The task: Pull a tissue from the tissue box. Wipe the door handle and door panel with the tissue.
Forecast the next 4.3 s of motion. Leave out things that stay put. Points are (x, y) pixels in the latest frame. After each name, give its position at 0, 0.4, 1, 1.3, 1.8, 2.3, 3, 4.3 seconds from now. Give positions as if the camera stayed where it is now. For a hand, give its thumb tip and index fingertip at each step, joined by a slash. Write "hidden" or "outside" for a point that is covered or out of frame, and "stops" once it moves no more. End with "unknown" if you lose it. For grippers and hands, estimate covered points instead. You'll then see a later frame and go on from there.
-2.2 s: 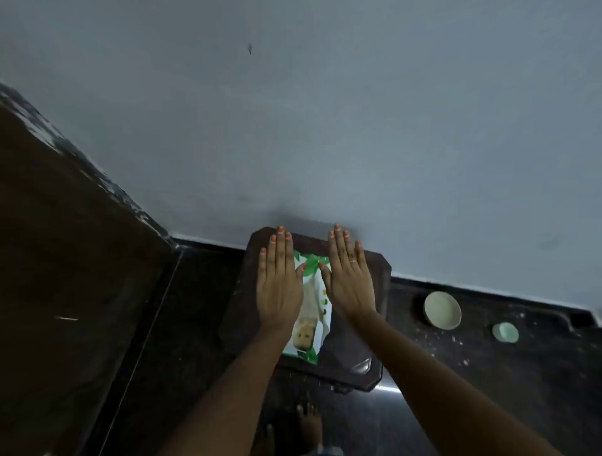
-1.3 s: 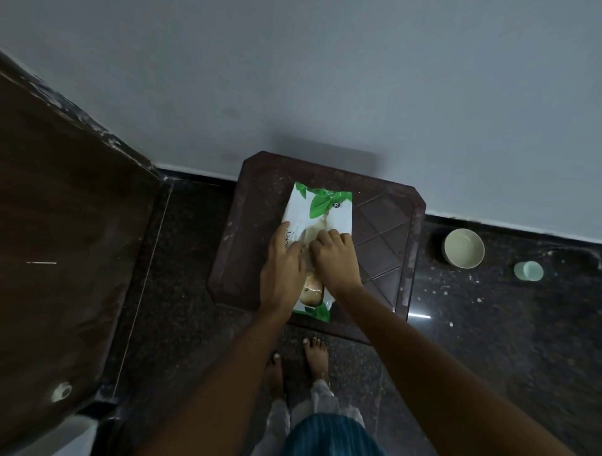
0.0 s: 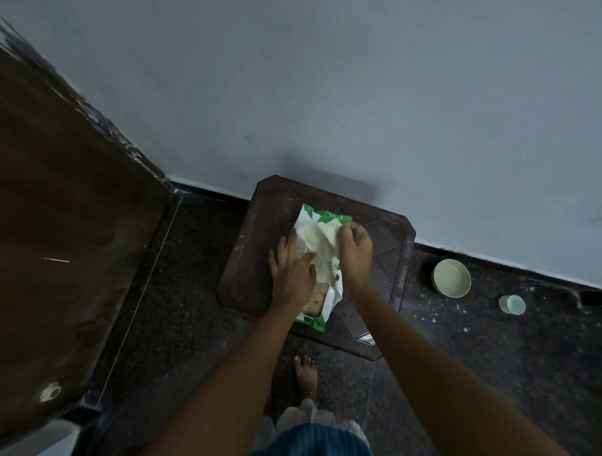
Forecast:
white tissue: (323, 241) (262, 234) outside outside hidden hidden hidden hidden
left hand: (309, 262)/(313, 250) (248, 243)/(262, 241) outside outside unknown
right hand: (344, 228)/(337, 231) (291, 220)/(292, 231) outside outside unknown

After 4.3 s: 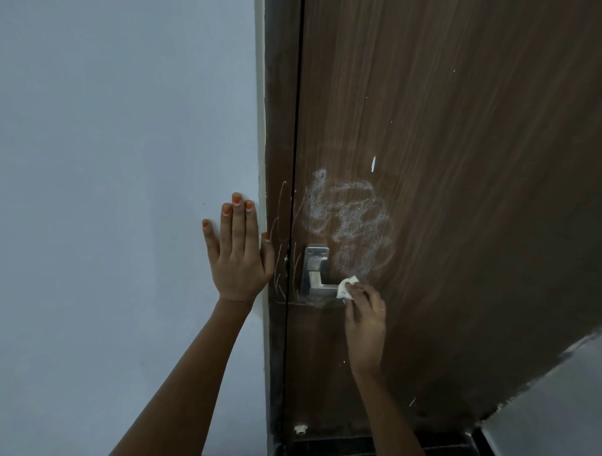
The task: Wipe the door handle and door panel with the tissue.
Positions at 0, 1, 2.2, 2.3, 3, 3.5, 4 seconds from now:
white tissue: (347, 288) (338, 287) (312, 293) (327, 292) (313, 297) (355, 300) (328, 286)
right hand: (346, 304)/(345, 286) (340, 300)/(338, 283) (315, 312)/(308, 294) (329, 310)/(324, 294) (315, 301)/(318, 292) (356, 297)/(357, 293) (317, 302)/(318, 285)

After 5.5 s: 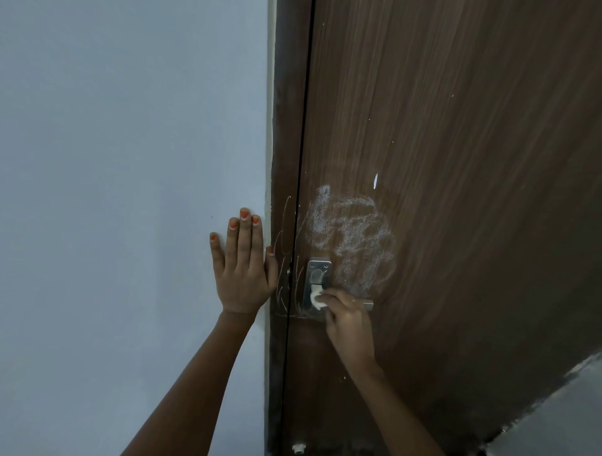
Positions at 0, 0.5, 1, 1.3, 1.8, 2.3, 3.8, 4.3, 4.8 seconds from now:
white tissue: (319, 298) (307, 280) (307, 277) (312, 266) (315, 259) (315, 260) (342, 301) (317, 302) (364, 309)
right hand: (328, 316)/(318, 300) (316, 308)/(307, 296) (321, 309)/(307, 290) (323, 300)/(310, 279) (326, 277)/(315, 259) (319, 276)/(313, 259) (342, 329)/(335, 309) (324, 319)/(317, 305) (365, 307)/(369, 301)

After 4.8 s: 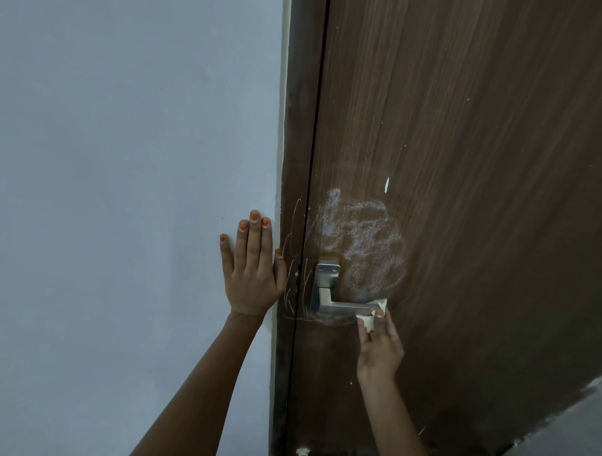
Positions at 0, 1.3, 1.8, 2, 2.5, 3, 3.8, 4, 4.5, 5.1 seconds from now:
white tissue: (373, 314) (323, 318) (328, 311) (326, 313) (325, 320) (367, 322) (330, 318) (378, 321) (317, 293) (339, 256)
right hand: (374, 312)/(378, 306) (325, 311)/(324, 303) (330, 314)/(332, 301) (330, 311)/(327, 304) (319, 324)/(318, 314) (368, 320)/(370, 311) (329, 322)/(322, 312) (380, 319)/(378, 314) (324, 312)/(318, 293) (337, 272)/(340, 256)

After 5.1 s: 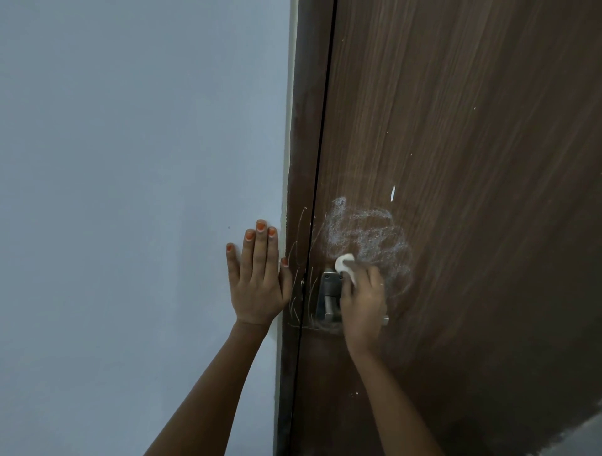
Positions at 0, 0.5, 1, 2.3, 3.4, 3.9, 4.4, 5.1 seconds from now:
white tissue: (345, 264) (337, 254) (323, 246) (295, 211) (296, 186) (324, 200) (335, 186) (382, 211)
right hand: (343, 280)/(346, 265) (340, 272)/(338, 255) (326, 264)/(322, 249) (297, 231)/(296, 212) (295, 207)/(295, 192) (325, 218)/(326, 202) (331, 209)/(334, 189) (376, 224)/(387, 205)

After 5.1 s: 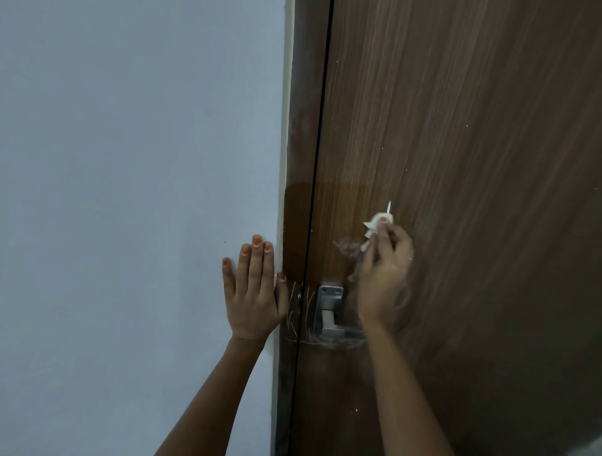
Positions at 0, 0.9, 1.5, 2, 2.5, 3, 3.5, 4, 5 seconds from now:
white tissue: (378, 225) (359, 223) (323, 244) (361, 246) (376, 262) (409, 268) (422, 272) (393, 232) (389, 272)
right hand: (373, 238)/(383, 219) (352, 236)/(357, 221) (326, 262)/(324, 246) (362, 261)/(362, 245) (381, 277)/(378, 262) (407, 272)/(410, 262) (424, 272)/(427, 264) (389, 236)/(394, 223) (392, 286)/(389, 271)

